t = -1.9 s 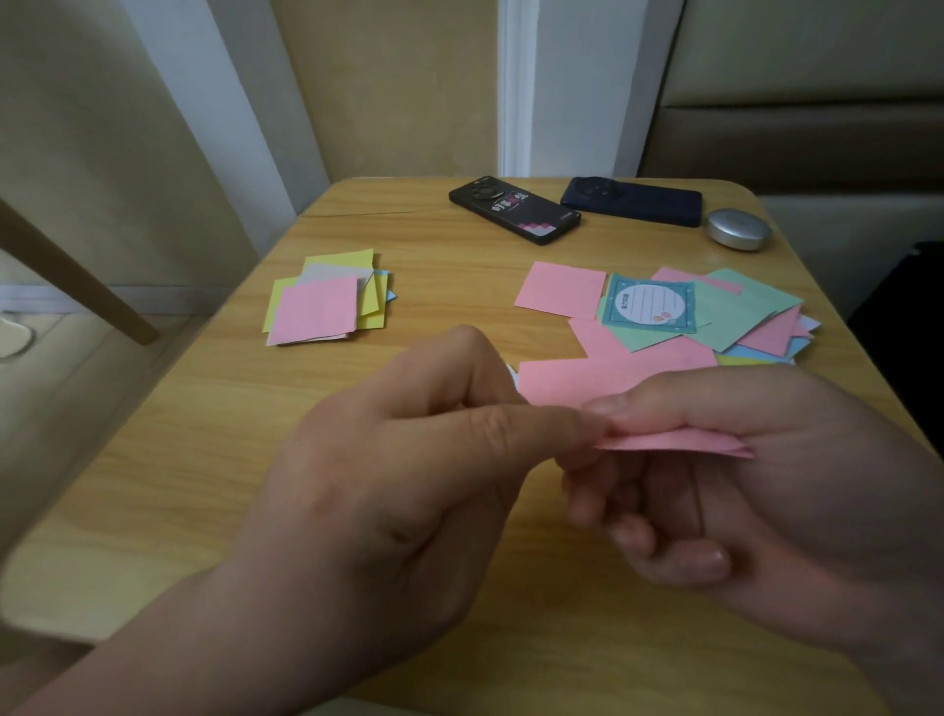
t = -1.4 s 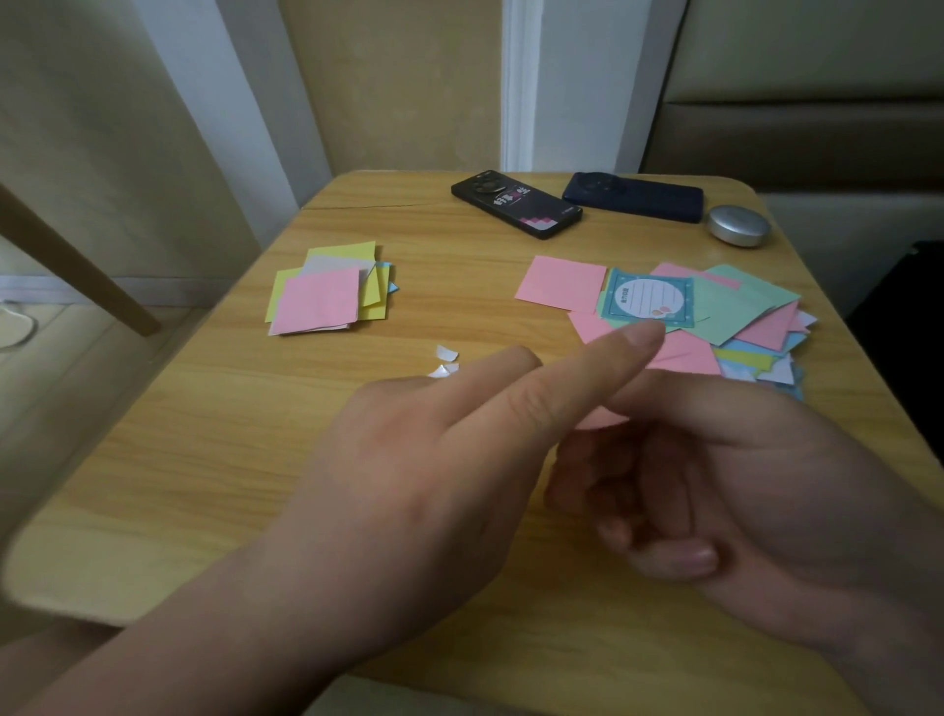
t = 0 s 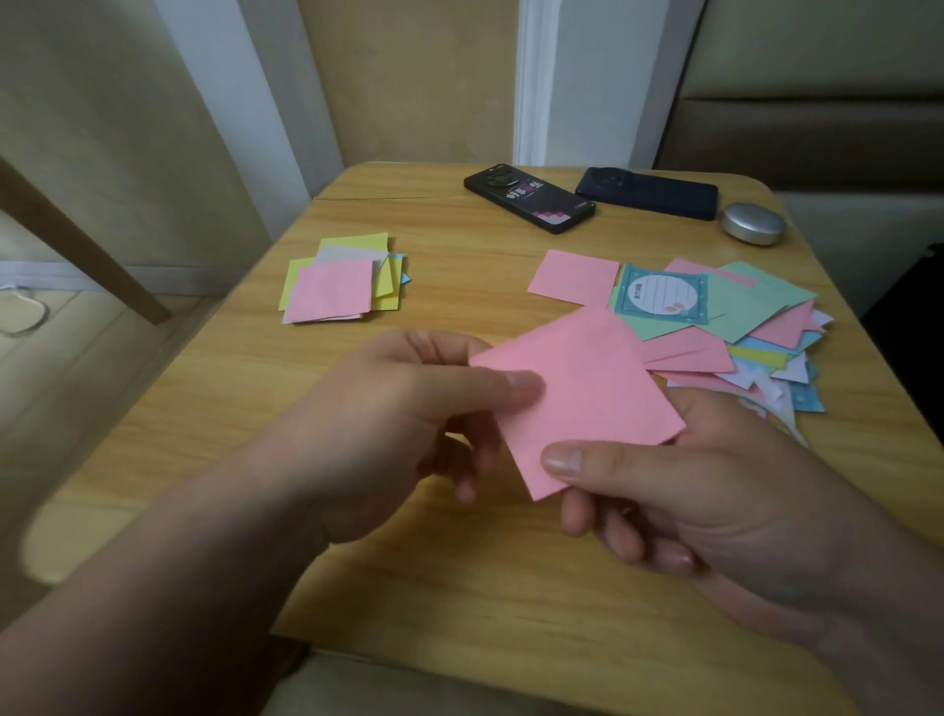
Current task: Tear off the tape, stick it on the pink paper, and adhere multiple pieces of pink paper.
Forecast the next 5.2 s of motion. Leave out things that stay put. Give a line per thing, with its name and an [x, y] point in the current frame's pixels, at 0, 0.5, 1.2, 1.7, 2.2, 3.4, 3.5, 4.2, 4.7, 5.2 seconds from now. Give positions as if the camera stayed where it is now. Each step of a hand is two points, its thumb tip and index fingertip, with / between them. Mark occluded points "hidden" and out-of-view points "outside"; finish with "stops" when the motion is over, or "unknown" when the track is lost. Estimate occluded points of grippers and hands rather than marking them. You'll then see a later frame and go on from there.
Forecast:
pink paper square: [578, 399] [567, 403] [563, 512] [562, 533] stops
white tape roll: [752, 424] [731, 432] [712, 439] [727, 457] [620, 500] [574, 491] [575, 493] [582, 458] [587, 434] [731, 434]
left hand: [533, 402]/[513, 427] [530, 445]/[488, 460] [554, 521]/[458, 550] [603, 409]/[574, 413] [608, 417]/[615, 380] [577, 382]/[592, 355] [570, 393]/[595, 380] [580, 372]/[581, 373] [399, 244]/[400, 242] [540, 418]/[535, 384]
right hand: [550, 484]/[548, 479] [595, 394]/[595, 438] [650, 472]/[650, 404] [681, 439]/[664, 410] [601, 477]/[577, 412] [536, 410]/[531, 416] [525, 400]/[528, 409] [535, 415]/[523, 482] [543, 501]/[542, 522] [665, 413]/[666, 306]

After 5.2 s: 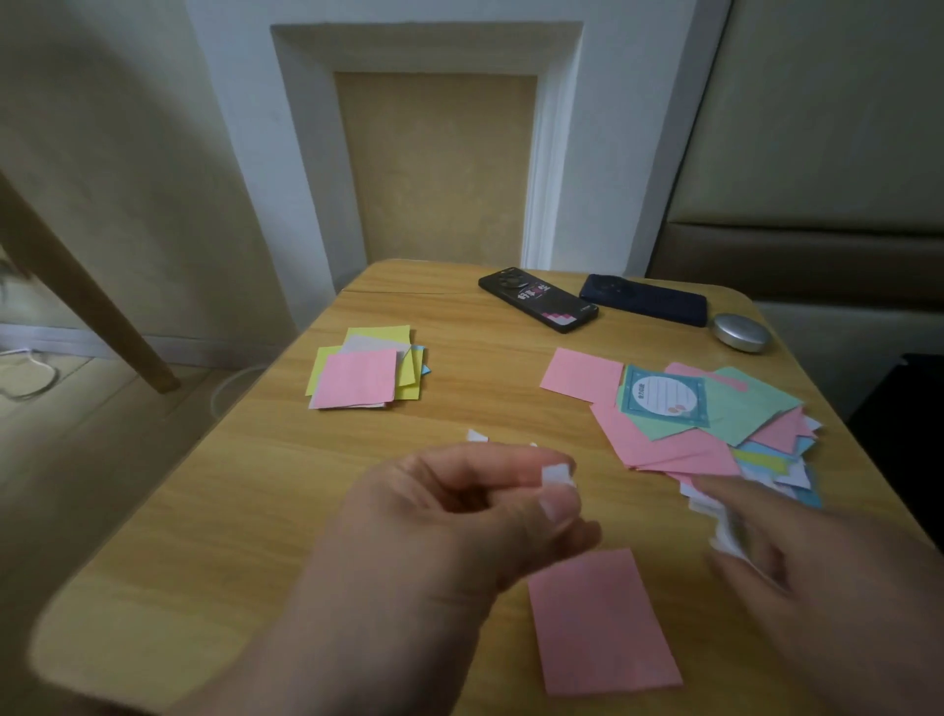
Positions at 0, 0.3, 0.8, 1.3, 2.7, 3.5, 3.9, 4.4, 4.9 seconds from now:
white tape roll: [745, 543] [758, 557] hidden hidden hidden hidden hidden [829, 596] [829, 596]
small white tape piece: [556, 474] hidden hidden hidden hidden hidden [637, 503] [598, 510] [579, 487]
left hand: [577, 527]/[569, 494] [617, 513]/[597, 505] [679, 505]/[699, 506] [600, 500]/[670, 483] [548, 459]/[653, 476] [547, 463]/[658, 480] [602, 508]/[647, 505] [618, 551]/[585, 476] [508, 470]/[502, 441]
right hand: [680, 519]/[674, 416] [678, 576]/[662, 507] [642, 512]/[614, 546] [650, 520]/[611, 546] [654, 515]/[619, 525] [635, 534]/[629, 535] [644, 527]/[641, 557] [623, 531]/[616, 553] [588, 477]/[586, 482]

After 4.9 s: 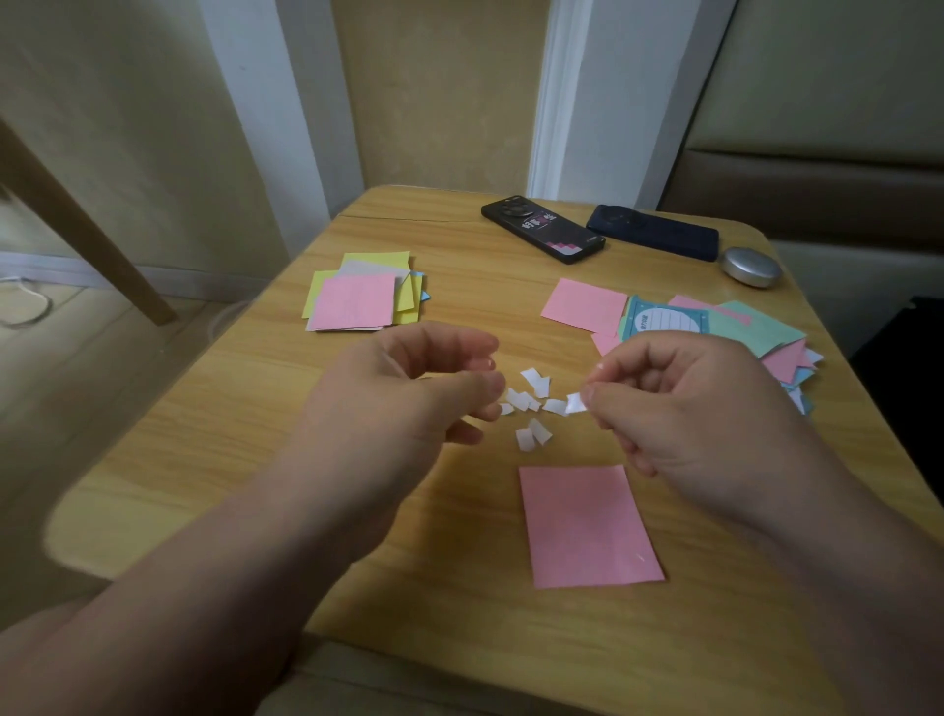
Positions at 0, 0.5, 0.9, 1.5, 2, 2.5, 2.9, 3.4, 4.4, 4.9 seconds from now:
pink paper square: [587, 524] [587, 524] [588, 525] [638, 545] [673, 402] [712, 419] [716, 421] [721, 421] [739, 443] hidden
small white tape piece: [577, 403] [515, 459] stops
left hand: [508, 382]/[503, 353] [519, 403]/[517, 395] [537, 439]/[538, 417] [537, 421]/[550, 393] [627, 460]/[582, 370] [609, 451]/[647, 368] [626, 438]/[646, 369] [625, 422]/[653, 371] [602, 443]/[588, 215] unknown
right hand: [587, 393]/[585, 397] [568, 385]/[579, 416] [542, 497]/[547, 399] [581, 523]/[621, 492] [687, 380]/[649, 362] [672, 414]/[679, 431] [697, 421]/[680, 433] [712, 426]/[685, 438] [666, 488]/[661, 485] unknown

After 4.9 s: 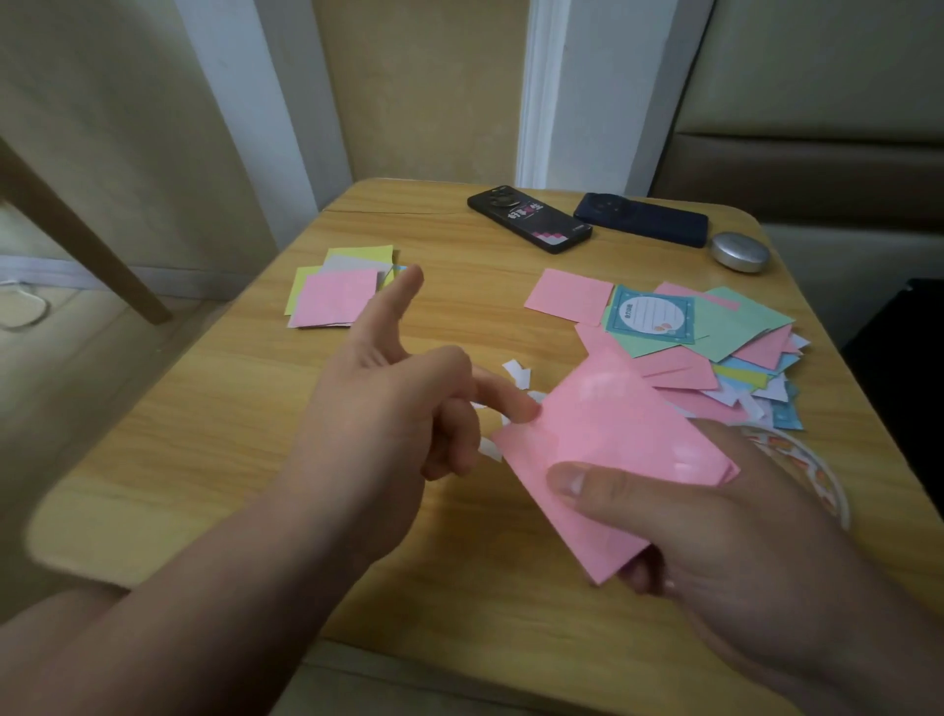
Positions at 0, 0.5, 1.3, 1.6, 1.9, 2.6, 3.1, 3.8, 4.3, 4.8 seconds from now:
pink paper square: hidden hidden [615, 442] [614, 437] [591, 450] [545, 482] [480, 372] [466, 360] [590, 475] [560, 415]
pink paper square: [568, 295] [568, 295] [568, 295] [568, 295] [568, 295] [568, 295] [563, 290] [527, 277] [655, 402] [648, 438]

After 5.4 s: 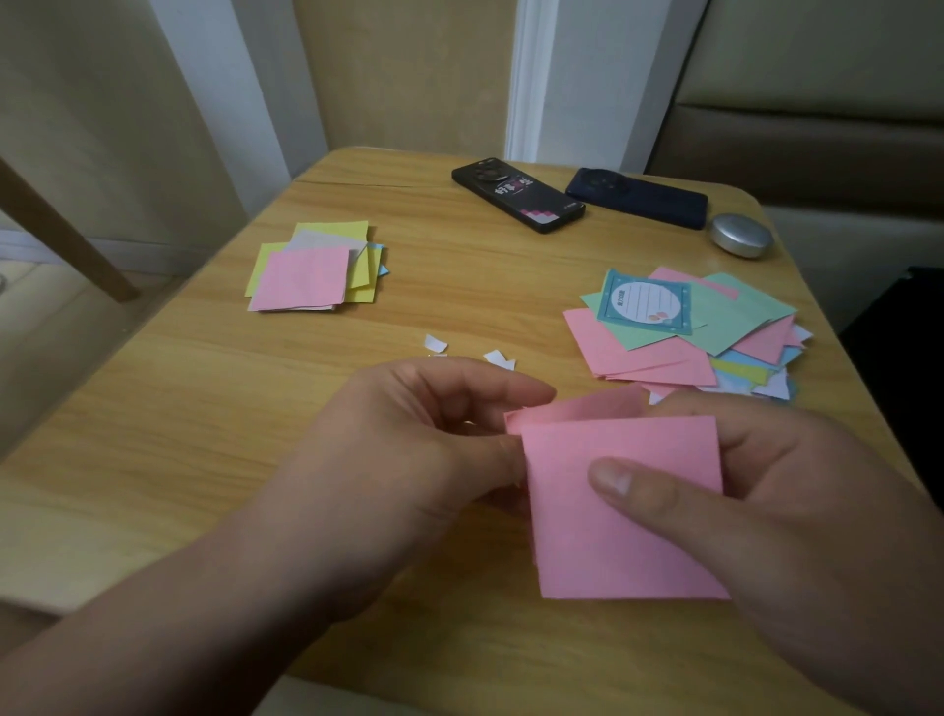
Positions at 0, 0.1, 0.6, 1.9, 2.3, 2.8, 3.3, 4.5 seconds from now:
pink paper square: [568, 410] [528, 424] [540, 487] [647, 398] [627, 525] [588, 576] [594, 541] [597, 582]
pink paper square: [627, 506] [630, 495] [644, 511] [702, 520] [732, 524] [694, 526] [705, 491] [707, 514]
left hand: [551, 472]/[561, 419] [539, 469]/[553, 431] [554, 455]/[559, 417] [594, 475]/[615, 420] [586, 472]/[617, 424] [578, 463]/[602, 428] [574, 443]/[609, 402] [574, 444]/[606, 404]
right hand: [601, 476]/[575, 421] [632, 471]/[587, 403] [643, 460]/[589, 430] [655, 468]/[605, 429] [731, 459]/[627, 428] [670, 464]/[606, 439] [657, 451]/[623, 418] [669, 473]/[604, 430]

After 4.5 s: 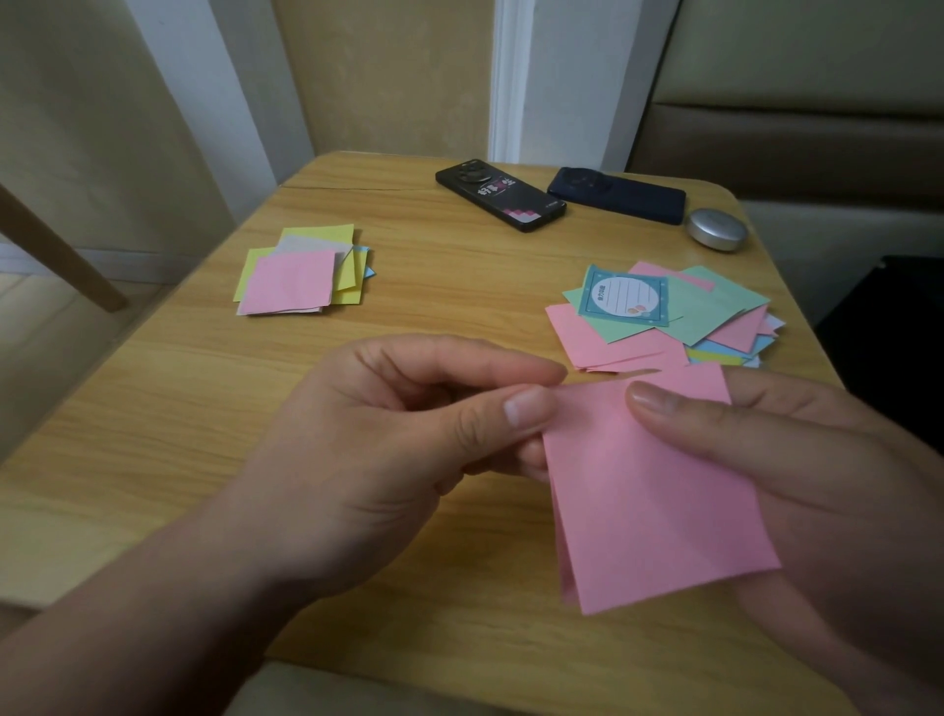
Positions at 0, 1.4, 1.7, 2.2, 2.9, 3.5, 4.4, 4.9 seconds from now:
pink paper square: [563, 554] [627, 386] [558, 268] [543, 381] hidden hidden hidden hidden
pink paper square: [659, 484] [651, 450] [606, 347] [641, 429] [647, 450] [650, 469] [618, 467] [622, 478]
left hand: [539, 426]/[570, 389] [536, 397]/[547, 397] [542, 399]/[517, 426] [581, 473]/[556, 477] [541, 394]/[568, 422] [549, 416]/[576, 446] [565, 428]/[565, 393] [566, 442]/[570, 397]
right hand: [627, 450]/[573, 415] [710, 266]/[539, 407] [783, 382]/[572, 414] [627, 432]/[595, 368] [653, 442]/[592, 376] [648, 448]/[592, 406] [613, 447]/[569, 428] [581, 437]/[576, 448]

